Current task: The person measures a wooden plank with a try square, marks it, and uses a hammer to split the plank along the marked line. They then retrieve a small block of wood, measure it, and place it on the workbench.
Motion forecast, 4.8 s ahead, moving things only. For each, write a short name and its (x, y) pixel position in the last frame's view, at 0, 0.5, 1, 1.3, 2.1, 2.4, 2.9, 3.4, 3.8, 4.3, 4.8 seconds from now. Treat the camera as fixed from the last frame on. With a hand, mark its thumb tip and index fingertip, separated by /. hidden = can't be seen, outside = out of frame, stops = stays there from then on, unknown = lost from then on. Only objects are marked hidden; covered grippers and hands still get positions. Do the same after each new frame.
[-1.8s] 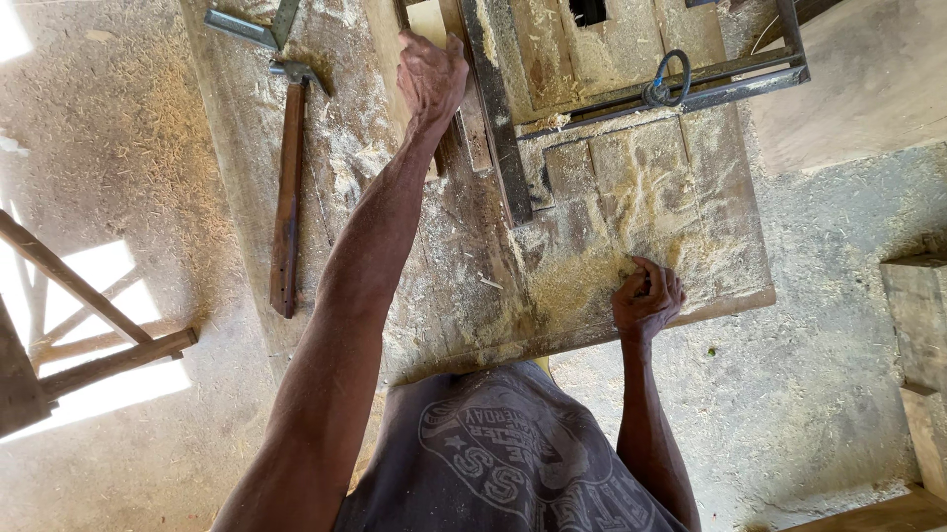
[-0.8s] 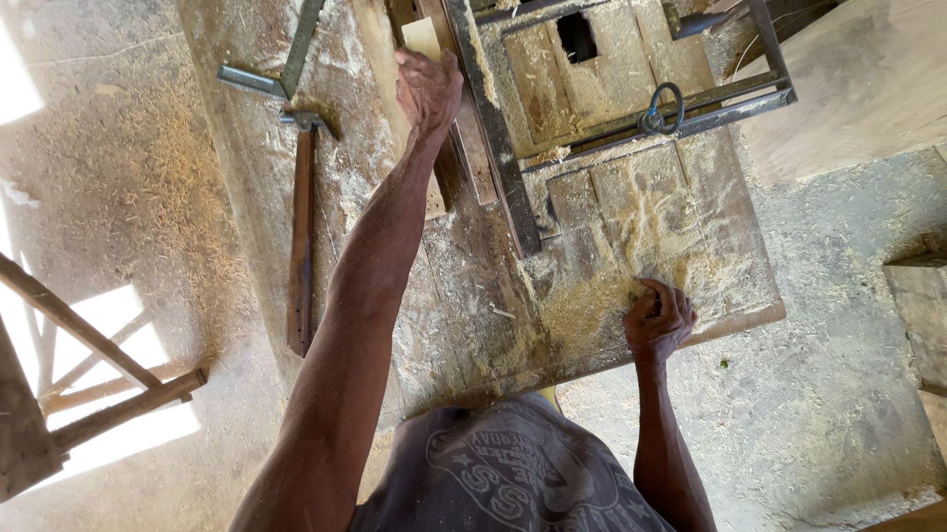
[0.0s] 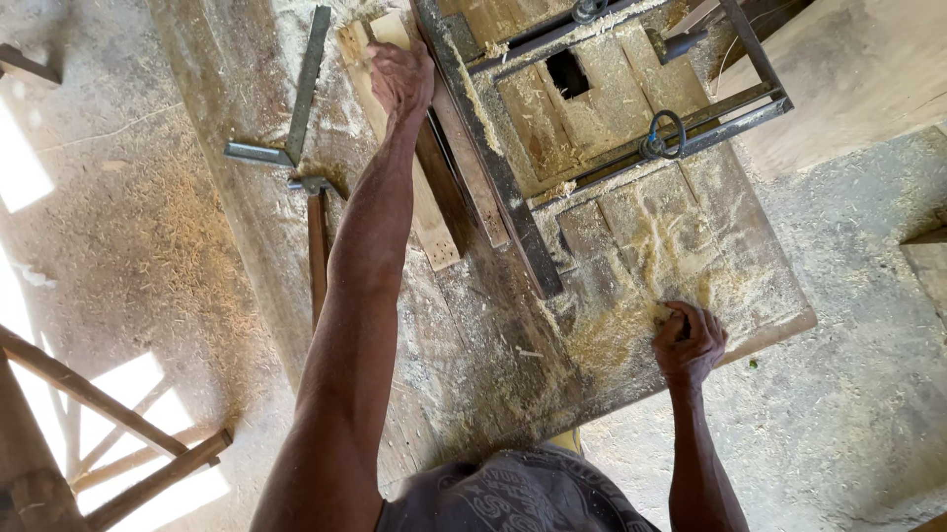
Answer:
small pale wooden block: (391, 35) (335, 9) (237, 254) (200, 386) (255, 481) (256, 487) (228, 484) (137, 490) (147, 504) (156, 491) (159, 479)
metal try square: (306, 92) (306, 92) (306, 92) (306, 92) (306, 92) (284, 96) (198, 127) (341, 321) (371, 324) (378, 337) (390, 341)
left hand: (416, 41)/(366, 42) outside/(306, 15) (177, 269)/(208, 246) (152, 414)/(184, 379) (228, 511)/(256, 490) (232, 518)/(262, 497) (198, 522)/(227, 498) outside/(141, 487) outside/(136, 496) outside/(139, 488) (105, 530)/(133, 473)
right hand: (684, 310)/(671, 306) (684, 309)/(671, 307) (640, 326)/(628, 318) (376, 306)/(387, 313) (255, 156)/(267, 144) (255, 181)/(259, 168) (202, 202)/(196, 185) (304, 335)/(307, 333) (342, 347)/(348, 342) (353, 363)/(361, 360) (371, 358)/(376, 353)

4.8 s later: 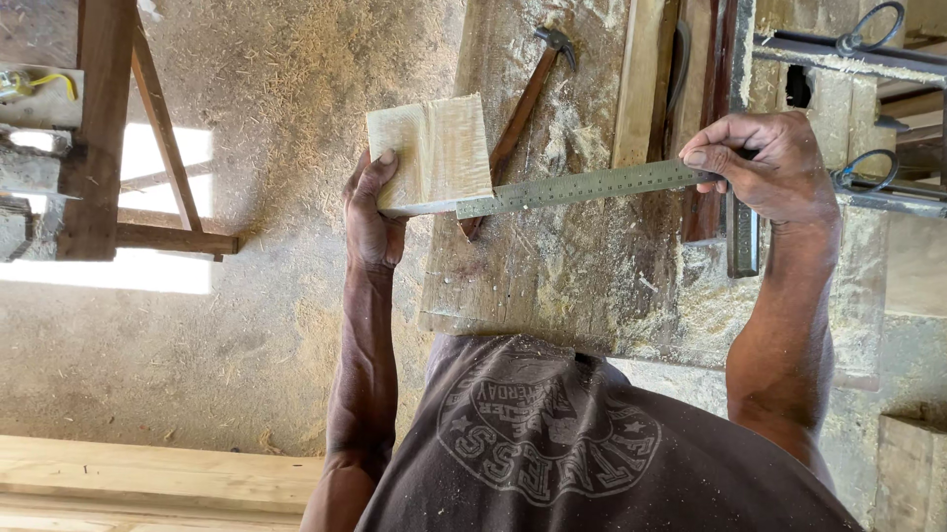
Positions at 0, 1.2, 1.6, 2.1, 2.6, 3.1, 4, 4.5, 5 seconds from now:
small pale wooden block: (431, 154) (445, 162) (443, 161) (459, 165) (513, 171) (545, 179) (549, 180) (542, 243) (543, 262)
metal try square: (607, 183) (617, 192) (614, 191) (638, 201) (695, 236) (723, 264) (717, 273) (653, 253) (659, 246)
left hand: (385, 159)/(399, 140) (406, 167)/(410, 133) (405, 167)/(406, 132) (421, 169)/(425, 133) (475, 168)/(486, 136) (506, 174)/(518, 141) (514, 179)/(520, 145) (524, 242)/(515, 213) (544, 299)/(524, 264)
right hand: (690, 149)/(690, 149) (697, 170)/(696, 173) (694, 172)/(692, 177) (724, 179)/(722, 185) (789, 232)/(790, 234) (820, 272)/(819, 273) (801, 285)/(798, 283) (700, 289)/(698, 293) (671, 376)/(669, 374)

